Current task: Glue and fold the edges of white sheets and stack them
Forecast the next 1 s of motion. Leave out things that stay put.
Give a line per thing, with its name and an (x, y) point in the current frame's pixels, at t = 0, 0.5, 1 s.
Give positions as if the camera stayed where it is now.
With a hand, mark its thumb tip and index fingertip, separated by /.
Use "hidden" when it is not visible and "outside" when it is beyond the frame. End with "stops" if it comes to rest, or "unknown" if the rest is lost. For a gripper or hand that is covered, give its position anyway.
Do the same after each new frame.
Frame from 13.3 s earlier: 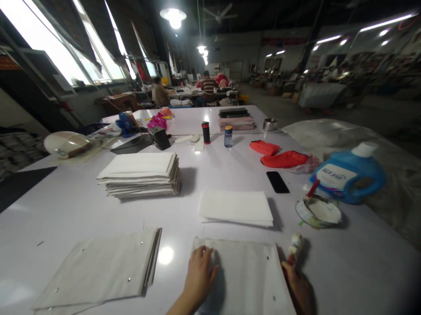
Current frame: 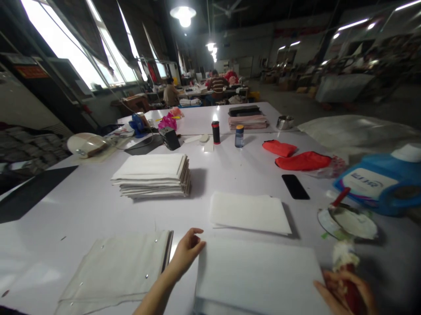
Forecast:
red-handled glue brush: (349, 276) (331, 278) (328, 279)
white foam sheet: (258, 275) (250, 284) (250, 284)
right hand: (312, 289)/(333, 278) (301, 284)/(314, 283) (301, 285)/(312, 284)

